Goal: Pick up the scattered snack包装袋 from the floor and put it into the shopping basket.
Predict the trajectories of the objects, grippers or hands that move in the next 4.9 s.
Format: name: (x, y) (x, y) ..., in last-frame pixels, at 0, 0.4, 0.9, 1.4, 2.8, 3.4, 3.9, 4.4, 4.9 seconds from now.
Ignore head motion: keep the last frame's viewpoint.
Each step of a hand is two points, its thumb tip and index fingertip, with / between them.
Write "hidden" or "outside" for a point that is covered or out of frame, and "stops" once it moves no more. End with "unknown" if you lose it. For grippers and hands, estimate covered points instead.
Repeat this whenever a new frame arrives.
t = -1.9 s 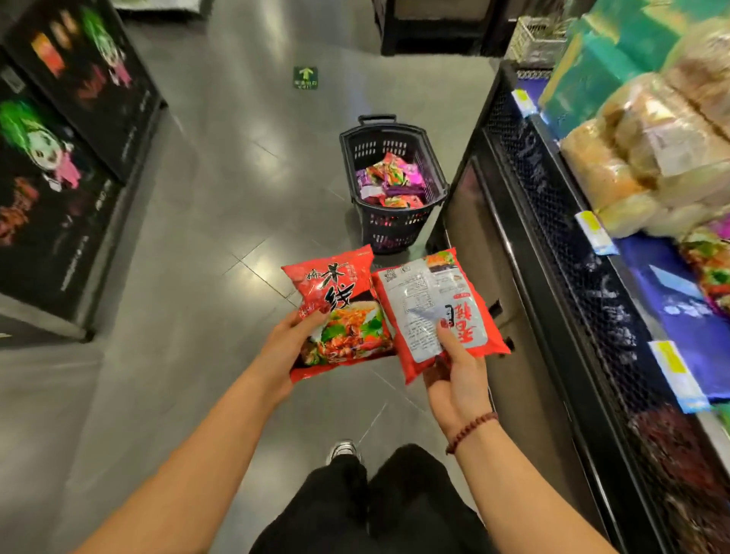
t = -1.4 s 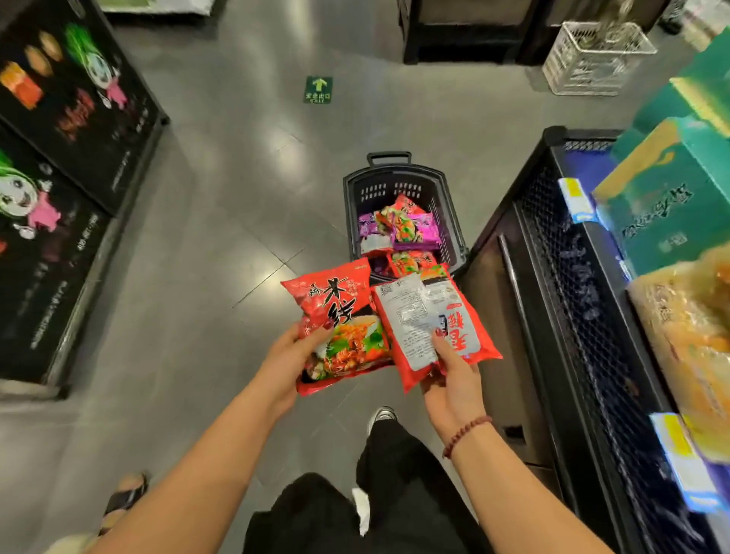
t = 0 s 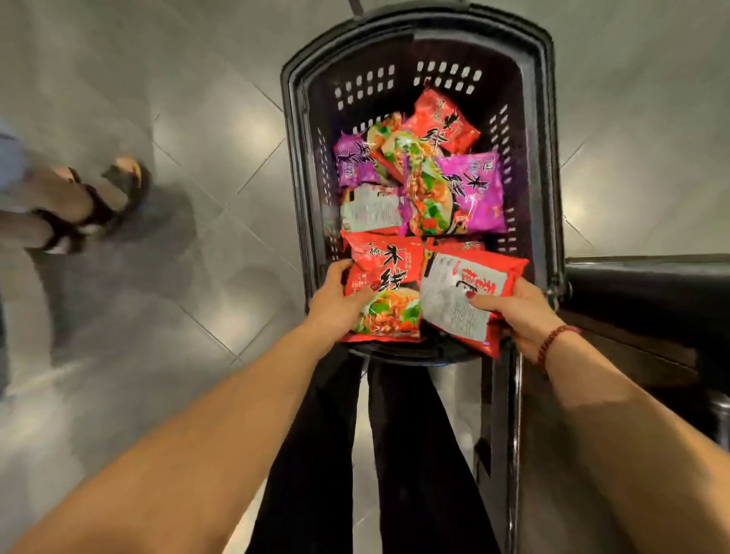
red noodle packet: (384, 287) (388, 278) (383, 278) (389, 269) hidden hidden hidden hidden hidden
red noodle packet with white label: (468, 295) (460, 277) (461, 273) (454, 277) (454, 277) hidden hidden hidden hidden
left hand: (373, 288)/(357, 267) (371, 278)/(353, 247) (397, 296)/(396, 255) (386, 301)/(388, 262) unknown
right hand: (466, 302)/(471, 277) (466, 277)/(477, 254) (425, 297)/(439, 251) (454, 301)/(467, 263) unknown

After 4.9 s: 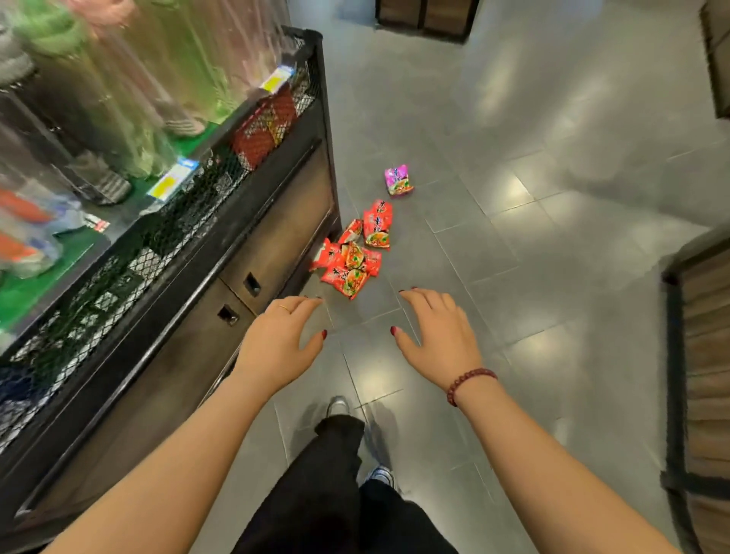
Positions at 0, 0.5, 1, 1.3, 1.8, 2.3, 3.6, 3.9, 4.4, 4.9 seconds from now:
red noodle packet: (343, 280) (343, 280) (343, 280) (343, 280) (343, 280) (341, 275) (353, 275) (367, 321) (331, 412) outside
red noodle packet: (363, 260) (363, 260) (363, 260) (363, 260) (363, 260) (359, 259) (364, 228) (357, 245) (277, 333) (72, 531)
left hand: (323, 334)/(317, 301) (326, 187)/(321, 174) (347, 167)/(331, 163) (347, 200)/(331, 197) (349, 260)/(331, 268) (353, 265)/(330, 277) (362, 264)/(336, 277) (383, 299)/(354, 337) (335, 396)/(321, 464) outside
right hand: (395, 327)/(404, 293) (386, 186)/(386, 169) (394, 146)/(388, 139) (379, 179)/(374, 178) (369, 243)/(366, 236) (363, 263)/(361, 249) (365, 222)/(353, 215) (358, 236)/(342, 228) (270, 329)/(242, 320) (45, 542)/(2, 544)

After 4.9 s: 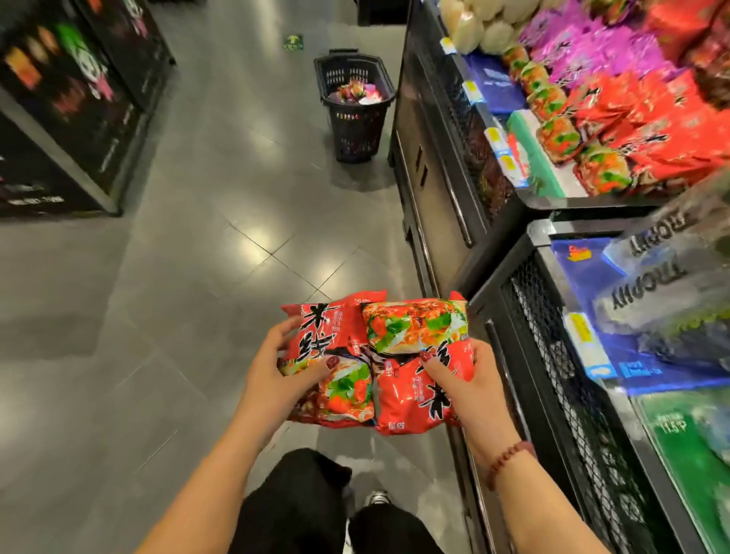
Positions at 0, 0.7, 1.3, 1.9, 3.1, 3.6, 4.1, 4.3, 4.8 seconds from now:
red noodle packet: (328, 360) (255, 108) (292, 20) outside (332, 7) (336, 66) (338, 69) (338, 75) (341, 36)
red noodle packet: (419, 363) (319, 135) (333, 36) outside (345, 17) (342, 71) (339, 85) (340, 90) (337, 50)
left hand: (332, 360)/(305, 317) (267, 133)/(247, 111) (294, 46)/(281, 26) outside (330, 15)/(340, 14) (336, 68)/(344, 70) (333, 83)/(345, 81) (331, 89)/(344, 86) (337, 49)/(350, 50)
right hand: (422, 358)/(447, 338) (323, 139)/(344, 134) (333, 39)/(353, 25) (311, 3)/outside (346, 28)/(363, 33) (342, 79)/(356, 85) (329, 93)/(345, 85) (331, 98)/(347, 90) (342, 55)/(357, 57)

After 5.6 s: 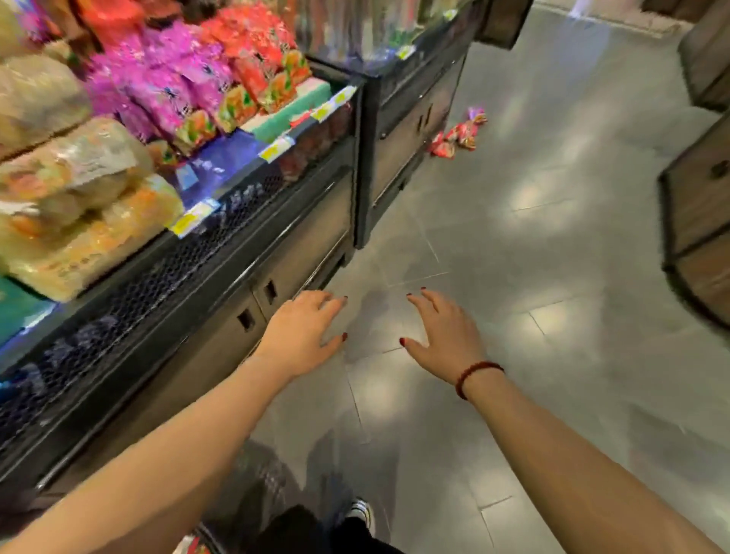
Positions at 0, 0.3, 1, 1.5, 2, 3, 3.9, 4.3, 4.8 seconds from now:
left hand: (345, 336)/(344, 300) (415, 251)/(419, 221) (465, 99)/(469, 84) (502, 47)/(505, 35) (519, 20)/(516, 19) (524, 15)/(516, 12) (491, 72)/(480, 76) (479, 122)/(465, 128) (477, 135)/(465, 141)
right hand: (400, 335)/(410, 291) (466, 265)/(480, 234) (499, 108)/(511, 92) (538, 47)/(548, 35) (547, 24)/(555, 16) (543, 13)/(541, 8) (495, 62)/(489, 63) (476, 113)/(472, 113) (472, 131)/(470, 132)

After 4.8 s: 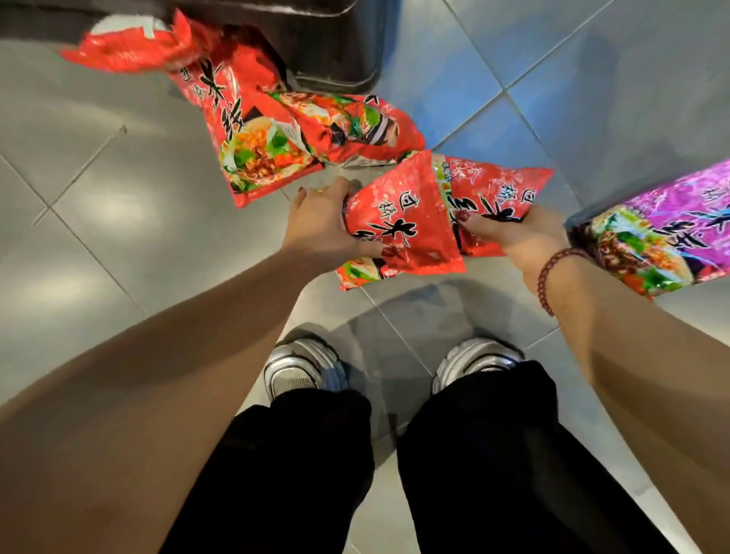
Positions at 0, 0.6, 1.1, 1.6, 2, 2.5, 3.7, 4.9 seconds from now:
red noodle packet: (394, 226) outside hidden hidden hidden hidden hidden hidden

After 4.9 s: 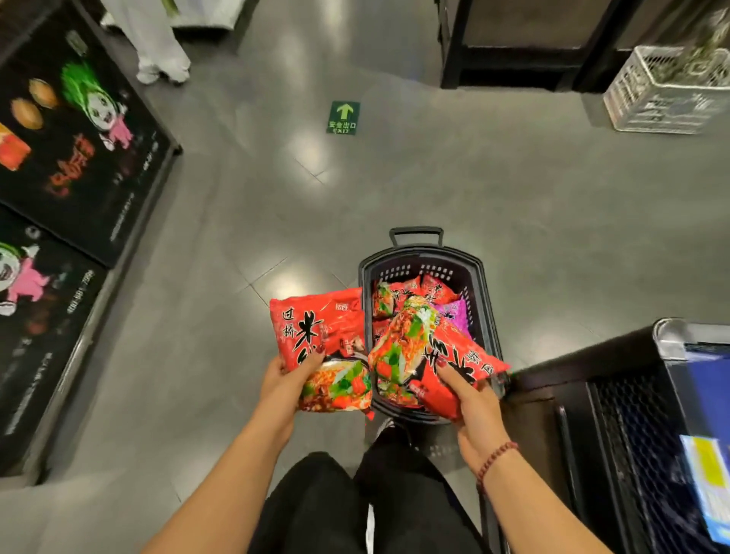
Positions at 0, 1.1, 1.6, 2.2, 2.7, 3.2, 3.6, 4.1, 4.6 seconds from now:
red noodle packet: (323, 351) (402, 297) (404, 306) (405, 309) (403, 281) hidden hidden hidden hidden
red noodle packet: (432, 359) (416, 352) (409, 356) (406, 364) (408, 351) hidden hidden hidden hidden
left hand: (323, 355)/(309, 350) (401, 302)/(384, 294) (405, 319)/(417, 299) (396, 330)/(414, 316) (426, 335)/(448, 333) outside outside unknown
right hand: (436, 367)/(451, 358) (411, 362)/(415, 369) (400, 362)/(440, 369) (391, 365)/(416, 356) (436, 387)/(468, 392) outside outside unknown

